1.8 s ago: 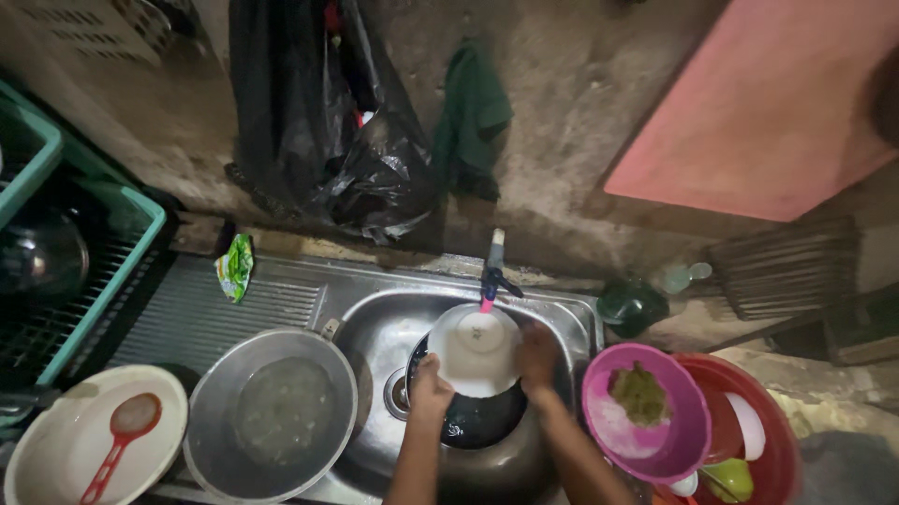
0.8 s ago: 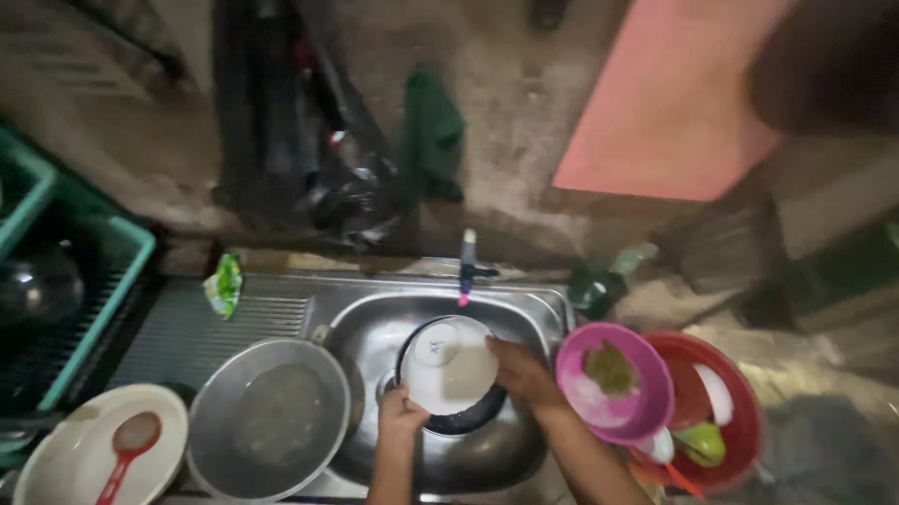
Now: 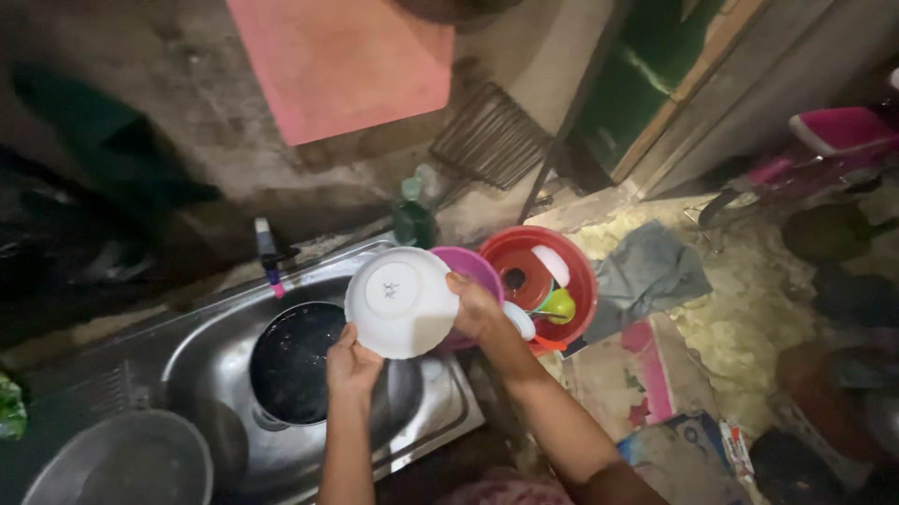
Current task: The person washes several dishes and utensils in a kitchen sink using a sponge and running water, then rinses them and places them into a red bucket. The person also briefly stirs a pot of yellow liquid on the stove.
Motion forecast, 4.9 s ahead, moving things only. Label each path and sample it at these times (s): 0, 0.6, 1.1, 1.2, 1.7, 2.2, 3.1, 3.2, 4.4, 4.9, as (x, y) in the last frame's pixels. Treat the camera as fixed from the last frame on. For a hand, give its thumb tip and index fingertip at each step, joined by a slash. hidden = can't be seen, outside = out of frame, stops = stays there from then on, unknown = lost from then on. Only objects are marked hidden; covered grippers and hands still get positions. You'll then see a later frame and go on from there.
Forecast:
white bowl: (402, 302) (530, 268) (535, 255) (527, 253) (497, 265) (493, 271) (480, 266) (480, 266) hidden hidden
left hand: (352, 323)/(360, 310) (483, 294)/(488, 288) (505, 287)/(511, 290) (505, 288)/(510, 289) (489, 297)/(485, 295) (487, 299)/(480, 302) (498, 294)/(495, 295) (500, 294)/(496, 294) outside outside
right hand: (448, 274)/(430, 271) (566, 241)/(545, 240) (566, 246)/(551, 241) (554, 248)/(541, 244) (523, 262)/(512, 261) (514, 266)/(505, 264) (510, 277)/(503, 276) (512, 277)/(504, 276) outside outside

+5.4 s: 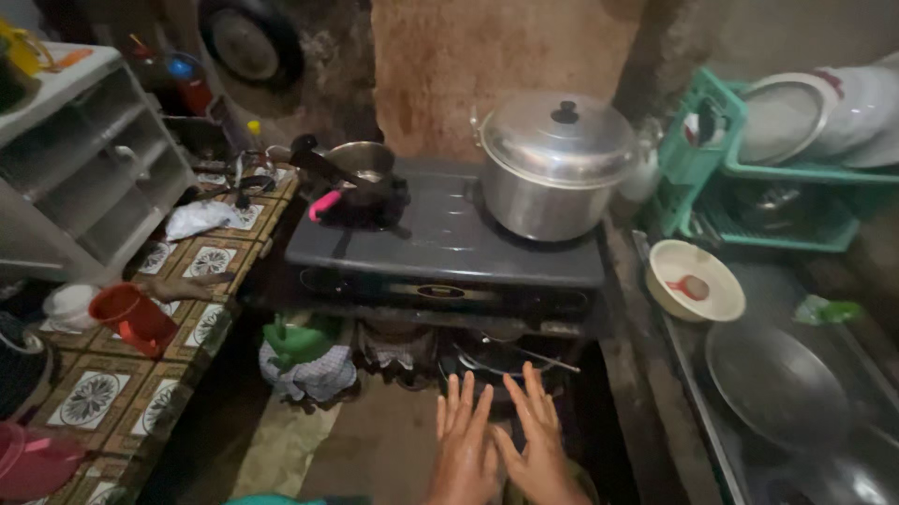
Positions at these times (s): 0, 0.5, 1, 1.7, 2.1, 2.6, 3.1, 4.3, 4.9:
black spatula: (341, 173) (341, 173) (341, 173) (353, 142) (463, 106) (578, 100) (614, 116) (571, 70) (571, 104)
large aluminum pot lid with black knob: (560, 136) (560, 136) (560, 136) (560, 136) (560, 136) (560, 136) (550, 135) (408, 56) (416, 149)
left hand: (487, 440)/(486, 388) (449, 296)/(452, 288) (399, 221)/(400, 223) (413, 210)/(410, 203) (475, 233)/(484, 212) (533, 140)/(535, 138) (561, 108)/(570, 102) (395, 53)/(392, 37) (390, 141)/(387, 131)
right hand: (494, 428)/(509, 376) (482, 293)/(486, 265) (448, 242)/(448, 224) (435, 213)/(436, 201) (467, 187)/(478, 165) (578, 190)/(592, 175) (617, 203)/(631, 191) (597, 152)/(604, 127) (615, 146)/(618, 142)

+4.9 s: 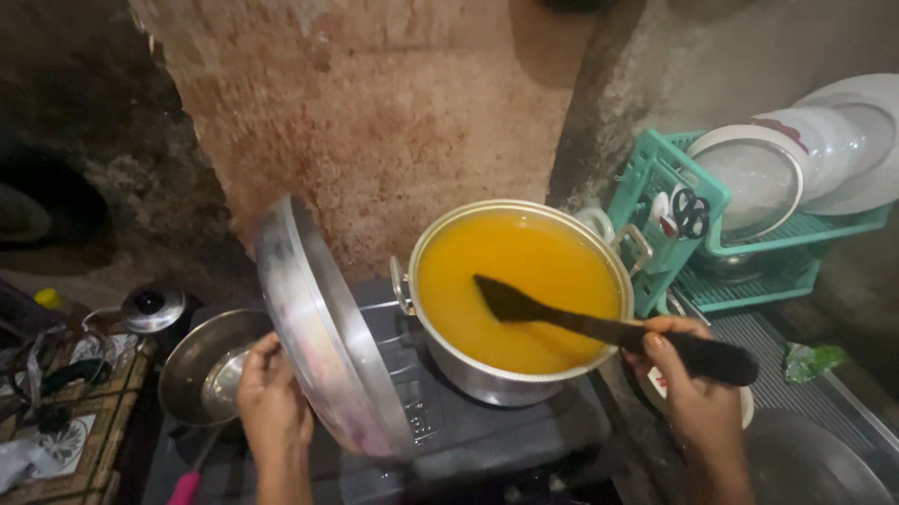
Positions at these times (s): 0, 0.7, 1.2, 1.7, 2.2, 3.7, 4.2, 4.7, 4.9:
black spatula: (604, 330) (538, 341) (530, 312) (575, 304) (591, 318) (577, 352) (525, 350) (521, 315) (528, 298)
large aluminum pot lid with black knob: (334, 330) (365, 376) (375, 379) (372, 374) (367, 381) (390, 367) (398, 344) (398, 336) (395, 335)
left hand: (292, 353)/(284, 336) (329, 377)/(325, 366) (337, 382)/(333, 372) (337, 382)/(334, 372) (335, 389)/(331, 373) (348, 363)/(342, 353) (353, 343)/(349, 335) (360, 325)/(356, 317) (359, 321)/(355, 312)
right hand: (652, 340)/(651, 329) (542, 348)/(544, 333) (531, 320)/(541, 302) (574, 309)/(585, 293) (595, 324)/(600, 309) (575, 356)/(582, 342) (523, 356)/(528, 340) (512, 318)/(517, 306) (519, 300)/(527, 288)

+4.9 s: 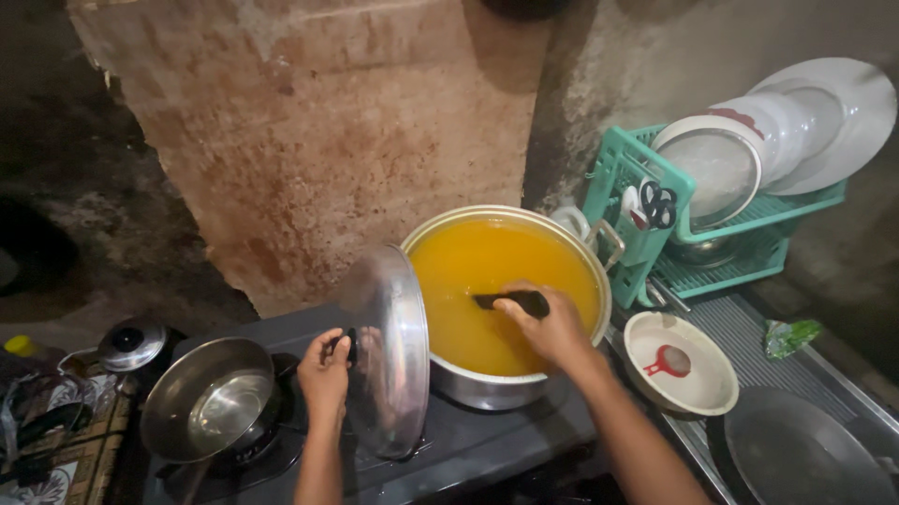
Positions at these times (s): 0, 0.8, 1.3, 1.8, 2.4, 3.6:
black spatula: (506, 302) (571, 344) (568, 370) (545, 350) (602, 327) (536, 340)
left hand: (346, 340)/(341, 332) (336, 414)/(329, 404) (410, 482)/(402, 470) (394, 463)/(380, 459) (401, 464)/(377, 453) (402, 473)/(376, 460)
right hand: (499, 304)/(506, 293) (564, 349)/(572, 327) (572, 370)/(577, 355) (544, 359)/(546, 337) (600, 332)/(606, 316) (539, 340)/(544, 325)

